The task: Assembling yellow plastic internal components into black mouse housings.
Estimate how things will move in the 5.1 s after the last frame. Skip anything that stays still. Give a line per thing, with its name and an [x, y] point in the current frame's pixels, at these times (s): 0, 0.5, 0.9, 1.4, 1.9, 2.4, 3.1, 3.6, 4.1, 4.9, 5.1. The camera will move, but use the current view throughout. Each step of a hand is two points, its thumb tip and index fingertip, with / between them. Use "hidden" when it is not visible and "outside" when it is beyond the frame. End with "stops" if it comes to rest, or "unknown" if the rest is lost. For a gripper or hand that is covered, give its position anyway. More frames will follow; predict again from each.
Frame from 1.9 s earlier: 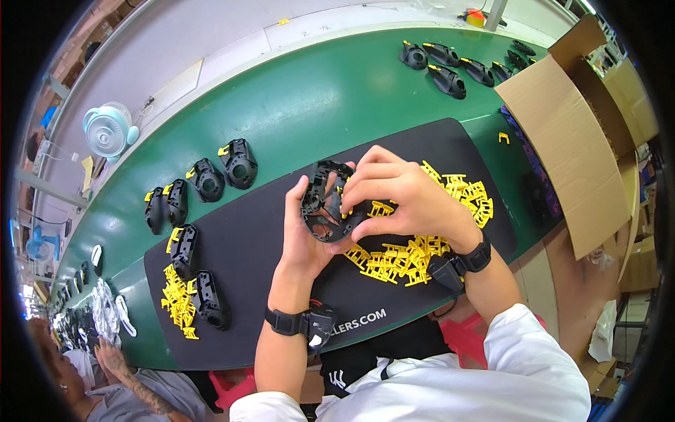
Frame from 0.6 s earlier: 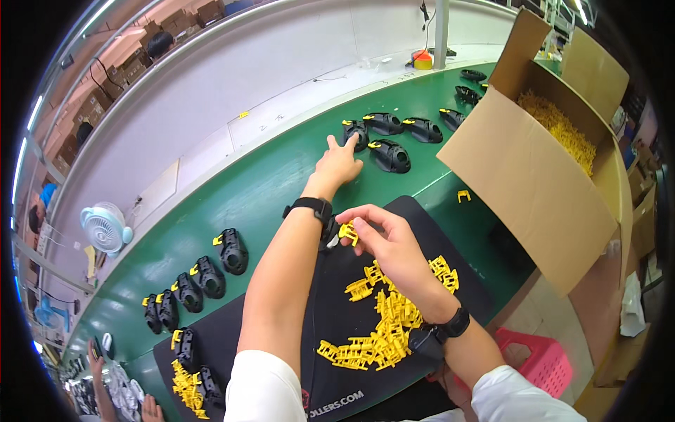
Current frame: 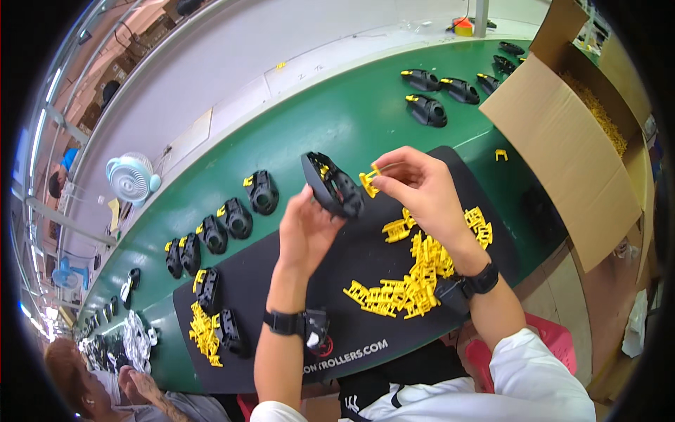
black mouse housing: [332, 185] [327, 243] [317, 251] [303, 268] [294, 274] [265, 191] [265, 180] stops
black mouse housing: [427, 110] [427, 110] [427, 110] [427, 110] [427, 110] [427, 110] [399, 114] [328, 208] [334, 226] [335, 233] [332, 238]
yellow plastic component: [370, 181] [342, 226] [343, 235] [336, 248] hidden hidden hidden hidden hidden hidden hidden
yellow plastic component: hidden hidden hidden hidden hidden hidden [404, 149] [376, 185] [349, 214] [344, 220] [346, 229]
left hand: [308, 185]/[334, 175] [334, 257]/[324, 217] [307, 247]/[317, 207] [289, 239]/[330, 211] [290, 240]/[330, 251] [278, 185]/[242, 168] [404, 145]/[402, 122] [312, 216]/[336, 188] [336, 236]/[326, 201] [322, 237]/[318, 195] [312, 239]/[328, 199]
right hand: [380, 173]/[377, 157] [352, 220]/[350, 212] [348, 220]/[343, 213] [332, 259]/[333, 242] [337, 295]/[331, 270] [352, 283]/[350, 269] [403, 147]/[402, 138] [380, 188]/[358, 166] [358, 213]/[344, 204] [355, 207]/[352, 201] [352, 221]/[351, 219]

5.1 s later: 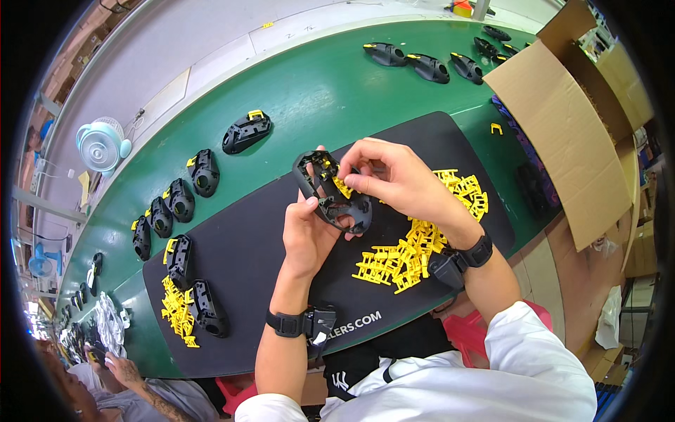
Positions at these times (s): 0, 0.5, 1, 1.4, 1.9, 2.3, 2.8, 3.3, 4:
black mouse housing: [331, 193] [319, 205] [330, 196] [275, 107] [259, 126] stops
black mouse housing: [386, 54] [386, 54] [386, 54] [386, 54] [392, 53] [362, 65] [325, 166] [326, 178] [343, 188]
yellow plastic component: [395, 191] [395, 191] [395, 191] [395, 191] [389, 191] [391, 183] [378, 190] [353, 172] [348, 176]
left hand: [307, 195]/[323, 153] [286, 183]/[336, 182] [281, 174]/[328, 174] [281, 119]/[257, 96] [380, 75]/[380, 53] [356, 78]/[336, 80] [286, 192]/[297, 152] [311, 184]/[311, 154] [367, 205]/[329, 161]
right hand: [351, 177]/[349, 175] [349, 241]/[347, 214] [339, 236]/[336, 209] [395, 192]/[389, 182] [386, 184]/[383, 183] [389, 193]/[386, 179] [383, 197]/[375, 189] [366, 174]/[365, 164] [359, 174]/[358, 166]

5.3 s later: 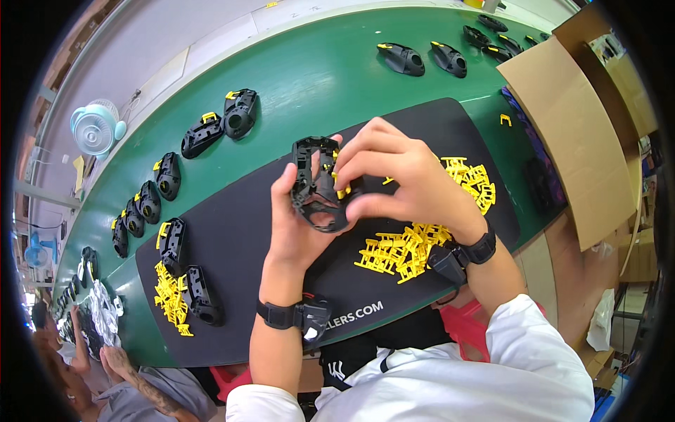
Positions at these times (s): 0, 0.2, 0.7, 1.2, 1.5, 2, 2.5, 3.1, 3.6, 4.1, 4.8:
black mouse housing: [322, 184] [322, 192] [283, 112] [261, 113] stops
black mouse housing: [402, 58] [402, 58] [402, 58] [402, 58] [396, 55] [378, 112] [346, 160] [337, 175] [332, 174] [329, 161] [338, 174]
yellow plastic component: hidden hidden [393, 169] [409, 103] [418, 94] [379, 120] [349, 152] [349, 168] [341, 163] [341, 155] [341, 166]
left hand: [284, 160]/[334, 144] [291, 161]/[339, 170] [292, 109]/[265, 93] [388, 91]/[396, 61] [394, 92]/[387, 70] [350, 130]/[347, 108] [351, 178]/[337, 145] [321, 174]/[318, 137] [327, 176]/[316, 132] [352, 178]/[290, 130] [354, 188]/[298, 133]
right hand: [348, 201]/[351, 180] [349, 233]/[345, 203] [394, 167]/[389, 150] [407, 106]/[396, 91] [420, 93]/[415, 82] [390, 118]/[392, 108] [362, 148]/[361, 136] [357, 162]/[351, 151] [351, 167]/[351, 148] [356, 152]/[355, 139] [353, 159]/[348, 151]

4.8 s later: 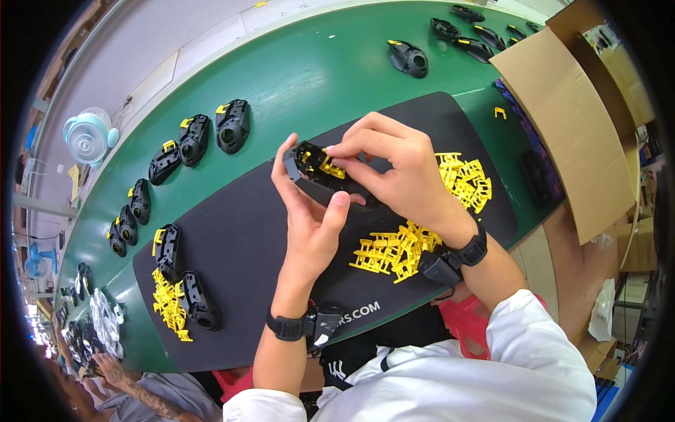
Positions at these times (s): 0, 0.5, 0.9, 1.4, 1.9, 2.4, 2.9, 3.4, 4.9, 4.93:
black mouse housing: [329, 175] [321, 185] [323, 192] [311, 193] [273, 119] [252, 117] stops
black mouse housing: [408, 58] [408, 58] [408, 58] [408, 58] [408, 58] [408, 58] [359, 59] [310, 154] [328, 192] [324, 192]
yellow plastic component: [332, 167] [331, 177] [336, 187] hidden hidden hidden hidden hidden hidden hidden
yellow plastic component: hidden hidden hidden hidden hidden [410, 147] [413, 92] [356, 145] [337, 187] [335, 187]
left hand: [346, 189]/[288, 135] [304, 182]/[302, 135] [293, 177]/[324, 139] [285, 168]/[336, 180] [276, 104]/[269, 99] [345, 84]/[340, 58] [361, 67]/[343, 69] [299, 168]/[308, 133] [286, 158]/[331, 137] [280, 156]/[331, 137]
right hand: [344, 160]/[339, 151] [342, 169]/[334, 162] [340, 195]/[340, 186] [341, 229]/[336, 203] [380, 150]/[386, 125] [419, 147]/[418, 141] [417, 88]/[413, 86] [362, 144]/[353, 131] [343, 197]/[343, 183] [341, 199]/[341, 185]

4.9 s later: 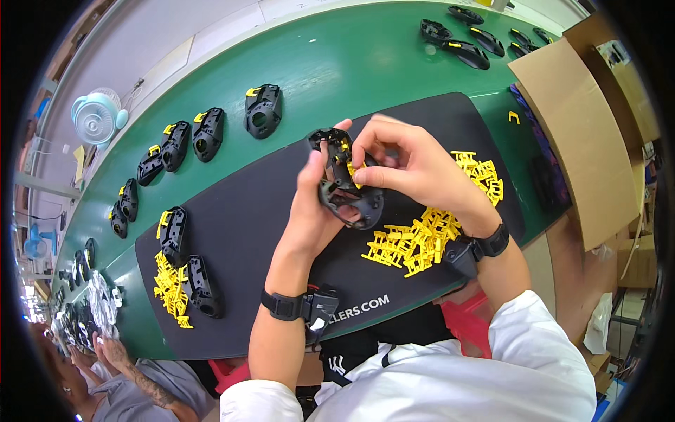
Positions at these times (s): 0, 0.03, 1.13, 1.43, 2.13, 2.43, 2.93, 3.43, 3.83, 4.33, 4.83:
black mouse housing: [346, 179] [342, 178] [294, 128] [298, 90] [274, 111] stops
black mouse housing: [435, 32] [435, 32] [435, 32] [435, 32] [403, 27] [357, 60] [280, 147] [345, 138] [343, 137] [355, 149] [343, 162]
yellow plastic component: [355, 174] [354, 174] [298, 133] hidden hidden hidden hidden hidden hidden hidden hidden
yellow plastic component: hidden hidden hidden [370, 238] [420, 73] [429, 76] [348, 193] [388, 103] [365, 130] [366, 133] [362, 155]
left hand: [307, 142]/[350, 126] [301, 139]/[350, 126] [274, 104]/[299, 105] [311, 96]/[283, 68] [402, 37]/[395, 30] [335, 20]/[358, 34] [228, 135]/[259, 111] [311, 134]/[336, 123] [335, 157]/[350, 122] [360, 163]/[350, 126] [314, 151]/[362, 127]
right hand: [361, 184]/[362, 171] [359, 186]/[360, 172] [359, 229]/[367, 184] [370, 234]/[371, 225] [427, 83]/[436, 60] [437, 80]/[433, 78] [357, 192]/[352, 182] [399, 104]/[391, 98] [374, 127]/[371, 120] [375, 130]/[377, 120] [367, 143]/[367, 139]

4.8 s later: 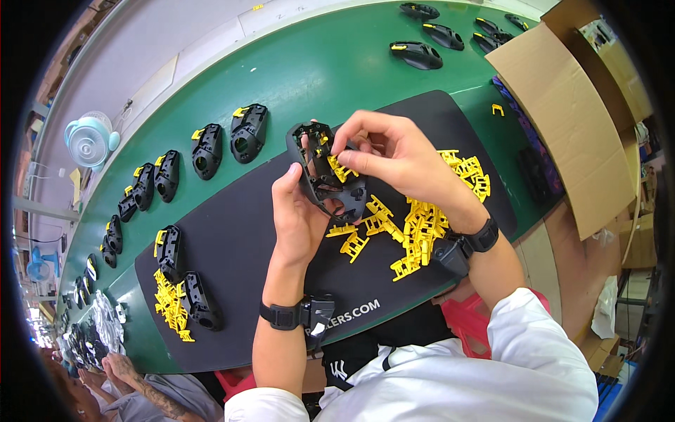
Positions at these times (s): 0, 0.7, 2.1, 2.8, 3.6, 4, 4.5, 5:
black mouse housing: [326, 172] [312, 173] [263, 117] stops
black mouse housing: [417, 55] [417, 55] [417, 55] [324, 136] [330, 191] [329, 197] [322, 205] [294, 183]
yellow plastic component: [341, 166] [322, 181] hidden hidden hidden hidden hidden hidden
yellow plastic component: hidden hidden [413, 83] [375, 110] [332, 169] [329, 182] [324, 192] [306, 176]
left hand: [292, 166]/[340, 137] [274, 152]/[330, 142] [368, 66]/[371, 35] [296, 107]/[314, 115] [342, 214]/[324, 162] [332, 217]/[319, 172] [319, 228]/[313, 178] [249, 160]/[295, 133]
right hand: [345, 153]/[345, 149] [340, 210]/[335, 179] [423, 74]/[414, 79] [395, 105]/[393, 91] [347, 164]/[339, 156] [338, 180]/[329, 171] [331, 192]/[324, 184] [325, 177]/[312, 161]

